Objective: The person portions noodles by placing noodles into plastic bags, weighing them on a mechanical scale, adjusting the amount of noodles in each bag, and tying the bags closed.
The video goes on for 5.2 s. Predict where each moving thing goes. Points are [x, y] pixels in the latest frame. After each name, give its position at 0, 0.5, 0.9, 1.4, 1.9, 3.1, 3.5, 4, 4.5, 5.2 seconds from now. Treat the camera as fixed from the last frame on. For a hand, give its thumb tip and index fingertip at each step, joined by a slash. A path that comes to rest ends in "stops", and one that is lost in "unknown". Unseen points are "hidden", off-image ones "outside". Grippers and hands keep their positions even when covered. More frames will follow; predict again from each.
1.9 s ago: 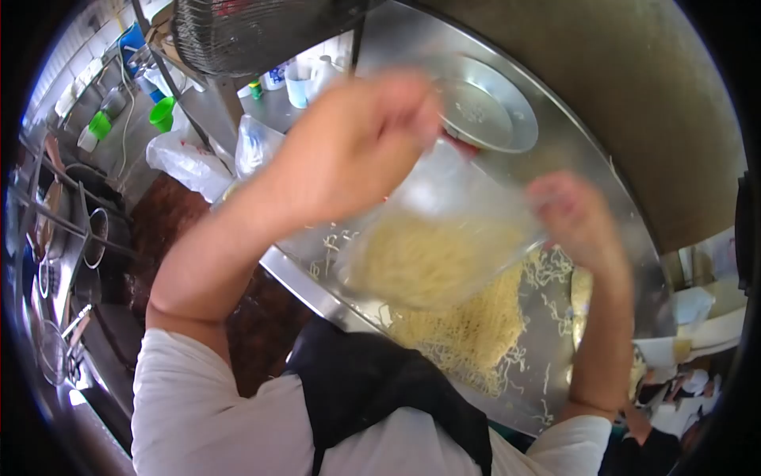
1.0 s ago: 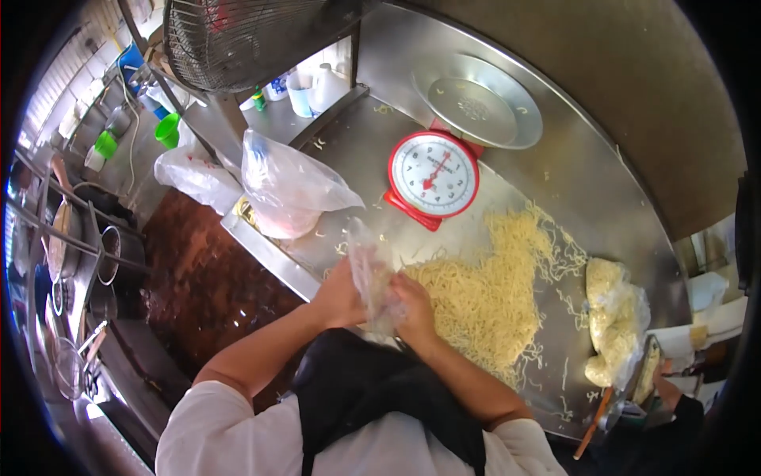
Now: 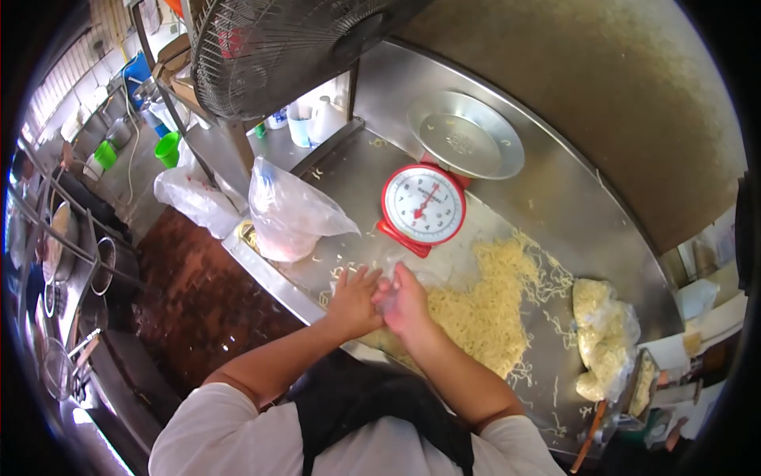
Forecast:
clear plastic bag of noodles: [383, 319] [393, 328] [375, 320] [381, 315] [378, 312] [388, 351] outside hidden hidden hidden
left hand: [387, 318]/[382, 287] [394, 324]/[399, 293] [378, 330]/[367, 315] [376, 314]/[380, 305] [375, 311]/[388, 298] [399, 346]/[391, 353] [288, 469]/[290, 471] unknown
right hand: [396, 265]/[384, 276] [400, 307]/[395, 306] [393, 334]/[396, 347] [388, 305]/[385, 317] [386, 300]/[393, 280] [414, 355]/[411, 352] [375, 410]/[376, 408] outside [375, 472]/[377, 461] [619, 373]/[635, 375]

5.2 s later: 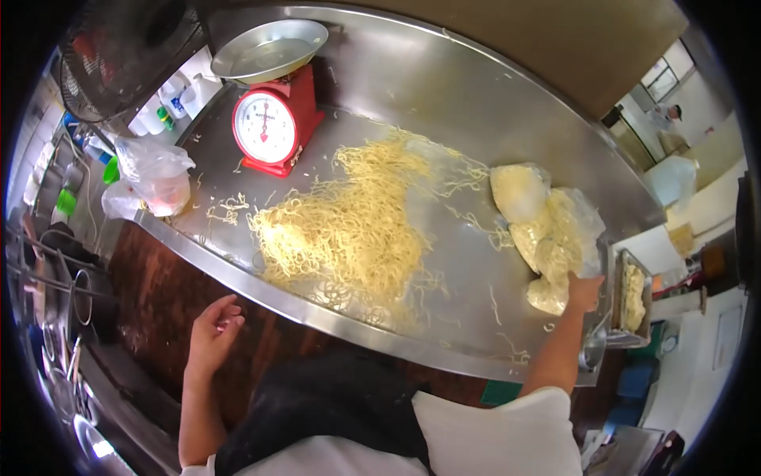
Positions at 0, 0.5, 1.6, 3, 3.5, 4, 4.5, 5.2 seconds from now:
clear plastic bag of noodles: [561, 252] [572, 245] [269, 20] [235, 40] [232, 28] [242, 35] [220, 34] [249, 37]
left hand: [240, 323]/[233, 300] [247, 288]/[247, 268] [192, 257]/[200, 243] [213, 244]/[223, 231] [208, 40]/[221, 41] [217, 37]/[224, 40] [181, 36]/[196, 48] [217, 56]/[223, 55]
right hand: [578, 273]/[603, 274] [615, 229]/[618, 228] outside [259, 25]/[286, 15] [209, 53]/[217, 49] [220, 46]/[225, 38] [189, 51]/[198, 50] [258, 29]/[262, 28]

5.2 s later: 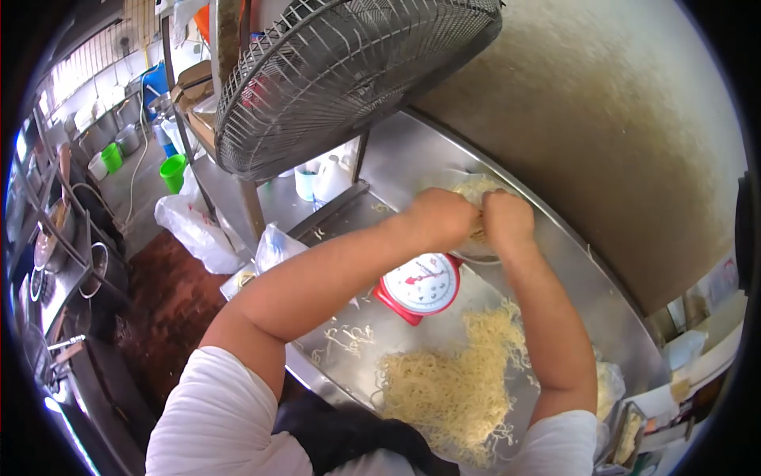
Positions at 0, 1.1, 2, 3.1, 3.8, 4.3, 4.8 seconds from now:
clear plastic bag of noodles: [476, 208] [492, 219] [494, 224] [478, 221] [480, 224] [484, 221] [485, 220]
handful of yellow noodles: hidden [508, 113] [540, 125] hidden hidden hidden hidden
left hand: [461, 228]/[462, 226] [504, 112]/[508, 128] [542, 90]/[548, 112] [413, 372]/[414, 358] [474, 186]/[477, 171] [467, 193]/[467, 191] [483, 209]/[470, 197]
right hand: [494, 211]/[492, 207] [522, 170]/[525, 160] [514, 188]/[512, 185] [519, 229]/[531, 228] [496, 228]/[498, 220] [514, 192]/[515, 191] [527, 194]/[525, 188]

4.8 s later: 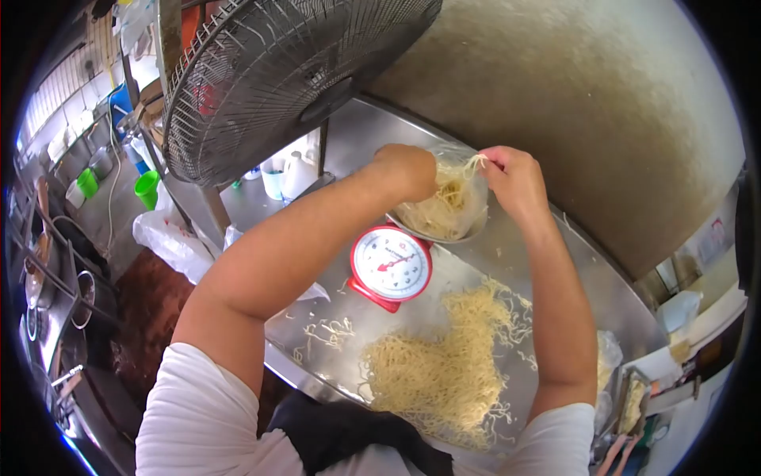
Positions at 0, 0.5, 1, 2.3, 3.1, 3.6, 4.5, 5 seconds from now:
bunch of long noodle strands: hidden [484, 110] [470, 132] [516, 172] hidden hidden hidden hidden
left hand: [440, 186]/[427, 175] [486, 98]/[485, 115] [472, 123]/[475, 136] [574, 22]/[587, 68] [428, 314]/[431, 299] [444, 213]/[431, 160] [418, 175]/[416, 172] [407, 153]/[412, 159]
right hand: [485, 165]/[483, 159] [470, 187]/[469, 178] [483, 152]/[481, 150] [463, 190]/[462, 188] [476, 243]/[483, 230] [460, 248]/[458, 247] [484, 91]/[474, 105] [469, 223]/[475, 211]

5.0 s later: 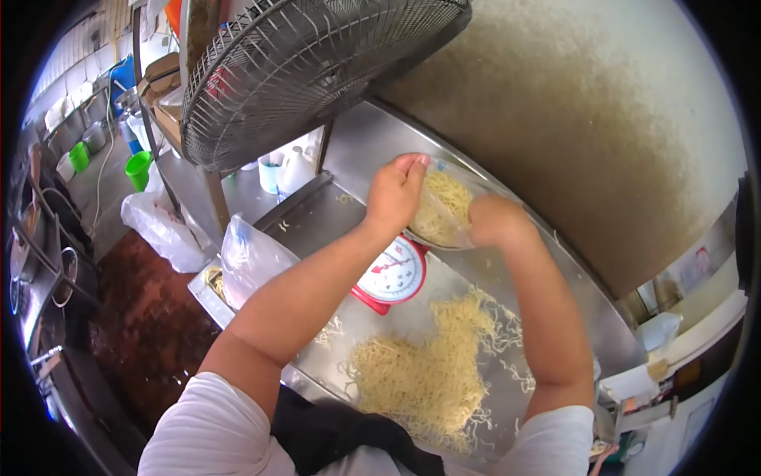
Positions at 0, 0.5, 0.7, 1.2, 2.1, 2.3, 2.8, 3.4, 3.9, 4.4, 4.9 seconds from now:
clear plastic bag of noodles: [444, 206] [450, 208] [447, 211] [450, 212] [444, 218] [444, 218] [444, 218] [444, 218] [444, 218] [460, 215] [450, 210]
small clump of noodles: hidden hidden hidden hidden [424, 329] [427, 316] [393, 264] [416, 298] [417, 359] [493, 289] hidden
left hand: [422, 161]/[424, 166] [421, 183]/[418, 174] [414, 199]/[412, 181] [408, 211]/[413, 189] [418, 339]/[422, 331] [426, 316]/[434, 315] [374, 240]/[382, 275] [407, 271]/[407, 292] [422, 364]/[428, 353] [442, 219]/[445, 209] [448, 165]/[443, 162]
right hand: [470, 232]/[476, 222] [486, 176]/[492, 151] [489, 209]/[503, 180] [498, 223]/[506, 204] [428, 333]/[428, 326] [425, 336]/[427, 323] [420, 362]/[418, 362] [390, 368]/[394, 344] [419, 336]/[404, 333] [485, 255]/[482, 285] [468, 195]/[467, 181]

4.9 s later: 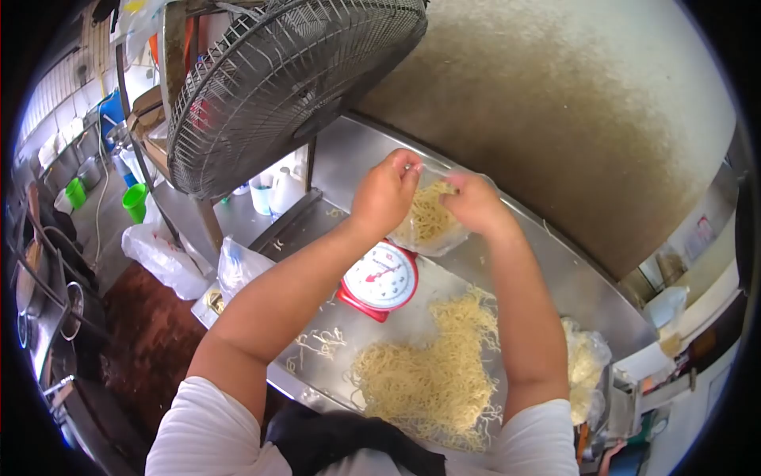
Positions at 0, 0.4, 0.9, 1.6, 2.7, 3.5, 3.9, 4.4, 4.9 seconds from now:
clear plastic bag of noodles: [430, 212] [426, 210] [427, 214] [452, 179] [366, 367] [355, 358] [352, 375] [341, 373] [345, 378]
left hand: [418, 169]/[414, 167] [390, 163]/[388, 163] [397, 190]/[393, 177] [418, 96]/[423, 103] [344, 354]/[350, 358] [339, 353]/[341, 359] [344, 368]/[337, 356] [351, 338]/[353, 342] [354, 379]/[355, 355]
right hand: [444, 195]/[443, 182] [464, 190]/[480, 158] [462, 231]/[480, 197] [545, 115]/[536, 115] [397, 395]/[402, 357] [368, 367]/[377, 337] [351, 359]/[350, 356] [341, 351]/[337, 347] [349, 351]/[341, 359]

